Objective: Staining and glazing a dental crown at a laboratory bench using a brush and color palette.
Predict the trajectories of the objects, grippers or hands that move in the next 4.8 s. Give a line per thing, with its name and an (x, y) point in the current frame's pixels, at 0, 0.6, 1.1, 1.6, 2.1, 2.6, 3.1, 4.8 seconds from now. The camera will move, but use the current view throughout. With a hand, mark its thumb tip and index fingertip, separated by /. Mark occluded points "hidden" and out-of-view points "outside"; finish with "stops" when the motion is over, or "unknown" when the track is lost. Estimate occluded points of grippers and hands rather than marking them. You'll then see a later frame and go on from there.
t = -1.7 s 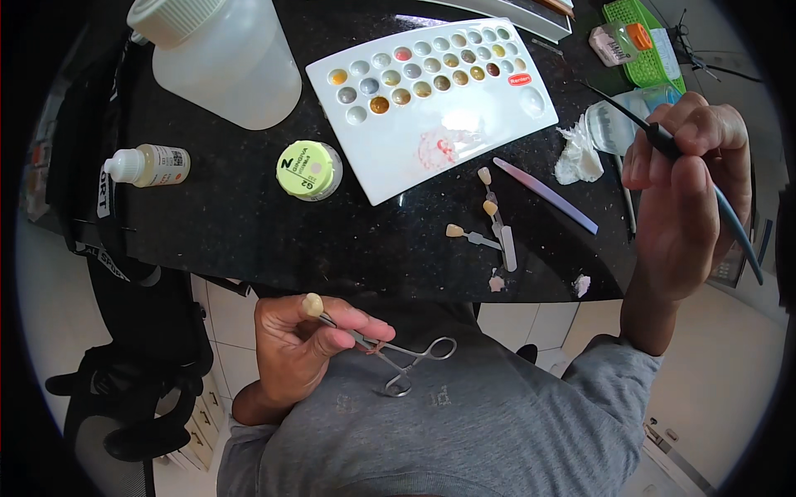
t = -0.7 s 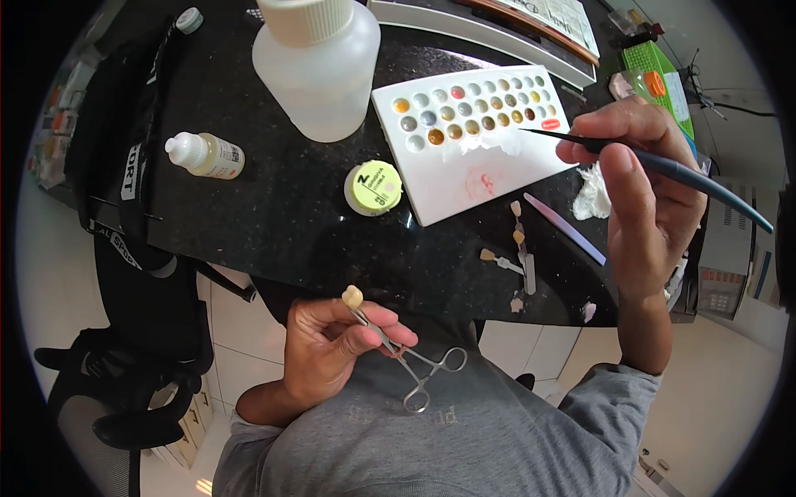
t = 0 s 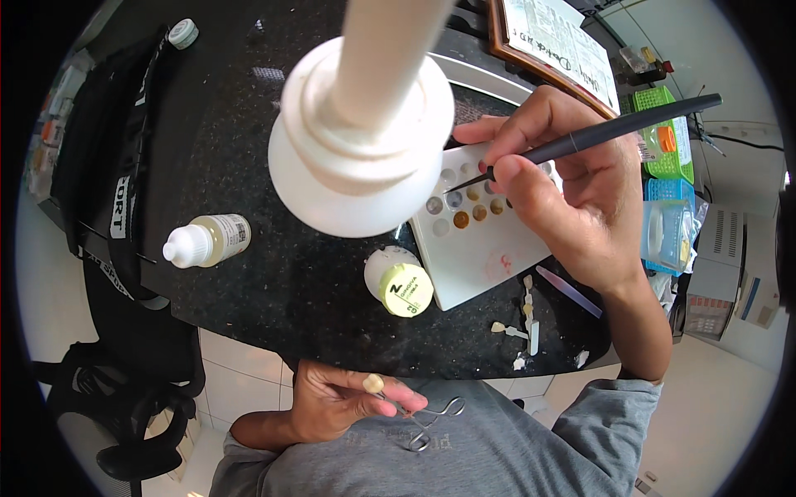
thin black paintbrush: (582, 139) (595, 149) (592, 149) (586, 150) (588, 148) (605, 178) (589, 422) (518, 416)
metal forceps with dental crown: (408, 414) (410, 411) (411, 412) (410, 411) (410, 411) (408, 412) (449, 414) (471, 400)
left hand: (382, 413)/(393, 389) (384, 410)/(396, 389) (381, 410)/(392, 381) (384, 408)/(396, 386) (383, 409)/(395, 386) (384, 410)/(396, 383) (433, 400)/(451, 379) (457, 396)/(467, 379)
right hand: (509, 162)/(506, 163) (522, 177)/(514, 175) (522, 179)/(513, 178) (519, 183)/(510, 179) (520, 179)/(512, 177) (560, 199)/(546, 192) (567, 430)/(600, 410) (480, 420)/(509, 403)

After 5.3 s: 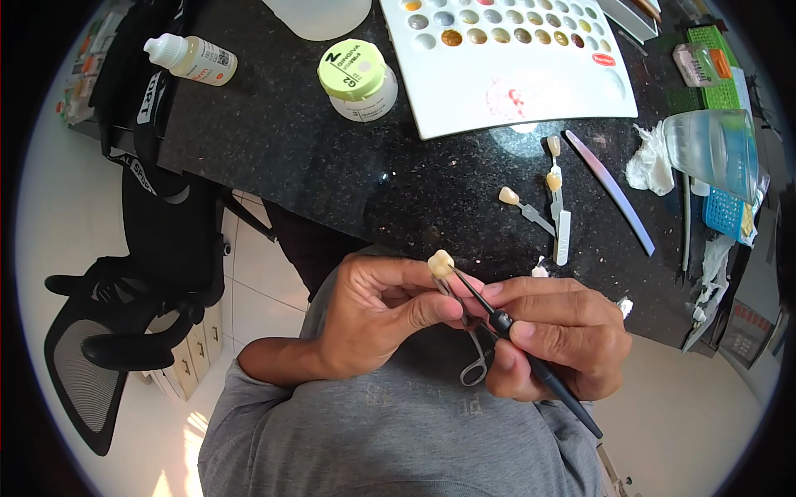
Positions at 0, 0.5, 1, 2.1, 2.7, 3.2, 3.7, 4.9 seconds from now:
thin black paintbrush: (525, 350) (525, 351) (521, 352) outside outside outside (715, 107) (488, 344)
metal forceps with dental crown: (469, 321) (468, 321) (466, 320) (407, 302) (408, 303) (407, 302) (414, 303) (443, 311)
left hand: (453, 309)/(473, 290) (452, 308)/(472, 292) (451, 310)/(470, 289) (386, 300)/(414, 285) (386, 304)/(415, 290) (385, 305)/(411, 291) (391, 295)/(416, 269) (428, 293)/(448, 268)
right hand: (473, 344)/(515, 324) (475, 341)/(518, 325) (473, 343)/(517, 329) outside/(528, 3) (522, 8)/(523, 16) (518, 7)/(525, 15) (711, 137)/(683, 64) (457, 329)/(494, 320)

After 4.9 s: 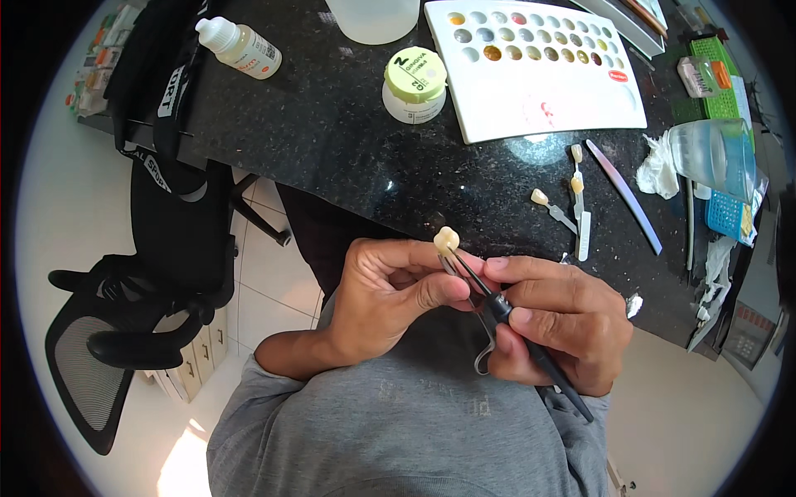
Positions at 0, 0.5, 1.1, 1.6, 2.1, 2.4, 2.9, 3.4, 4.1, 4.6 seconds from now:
thin black paintbrush: (520, 333) (520, 332) (518, 333) (515, 335) (513, 335) (512, 334) (513, 334) (513, 337) (514, 339) (569, 332)
right hand: (488, 321)/(528, 309) (489, 323)/(530, 308) (488, 327)/(529, 310) (473, 333)/(514, 313) (472, 333)/(512, 316) (472, 332)/(515, 317) (475, 331)/(512, 317) (473, 335)/(512, 318) (471, 340)/(516, 319) (543, 342)/(565, 317)

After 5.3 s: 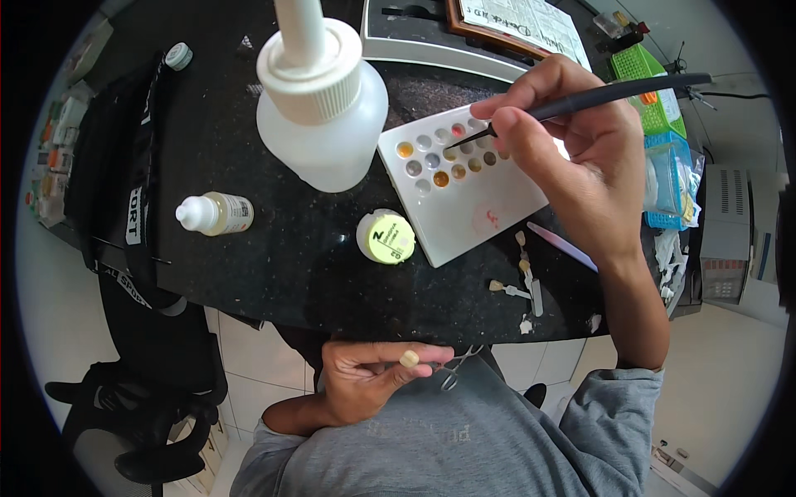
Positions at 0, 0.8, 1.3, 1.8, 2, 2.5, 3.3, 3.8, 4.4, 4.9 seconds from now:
thin black paintbrush: (575, 102) (558, 107) (637, 124) (578, 367) (557, 369) (553, 375) stops
metal forceps with dental crown: (439, 365) (436, 371) (434, 374) (498, 380) (501, 379) (503, 374) stops
right hand: (507, 119)/(514, 121) (486, 138)/(494, 140) (569, 135)/(572, 118) (556, 361)/(573, 344) (527, 370)/(553, 352) (517, 380)/(550, 362) (513, 383)/(543, 368) stops

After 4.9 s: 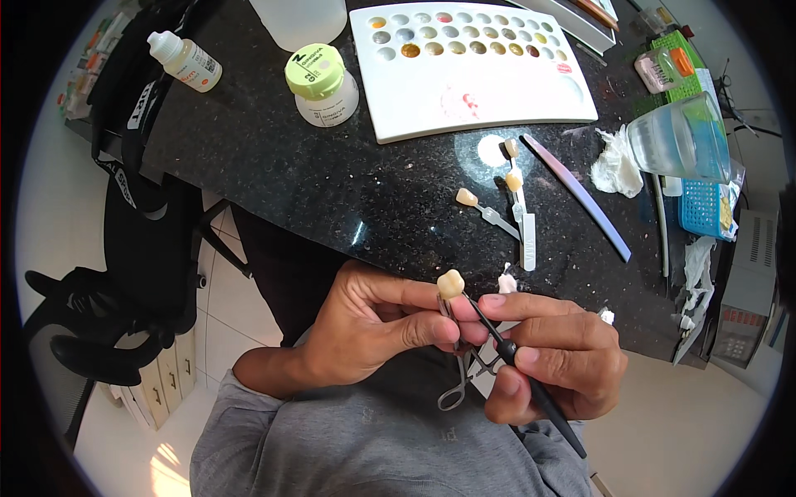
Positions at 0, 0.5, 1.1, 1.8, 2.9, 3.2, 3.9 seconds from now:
left hand: (447, 331)/(472, 311) (448, 333)/(470, 315) (446, 330)/(470, 310) (440, 332)/(458, 320) (445, 332)/(467, 314) stops

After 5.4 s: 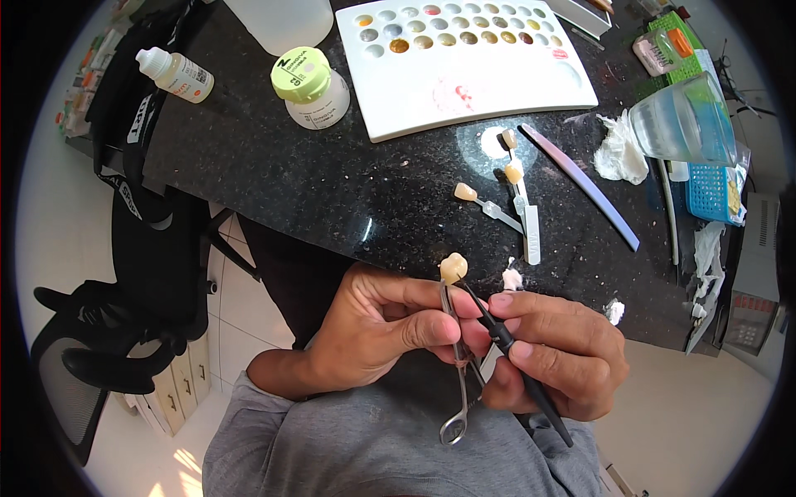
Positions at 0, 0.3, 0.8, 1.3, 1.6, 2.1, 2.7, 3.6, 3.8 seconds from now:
thin black paintbrush: hidden (513, 361) (536, 378) (558, 287) (567, 432) (437, 361) (493, 366) (540, 377) (541, 376)
metal forceps with dental crown: (461, 357) (461, 357) (461, 351) (383, 314) (339, 347) (339, 358) (420, 372) (483, 379) (485, 379)
tooth shade guide tabs: (515, 204) (515, 204) (515, 204) (507, 184) (537, 374) (420, 355) (462, 352) (512, 364) (513, 364)
left hand: (445, 325)/(474, 306) (446, 327)/(474, 309) (443, 327)/(473, 307) (376, 316)/(383, 294) (330, 327)/(341, 298) (330, 338)/(346, 316) (425, 351)/(437, 330) (492, 362)/(501, 344) (494, 363)/(504, 344)

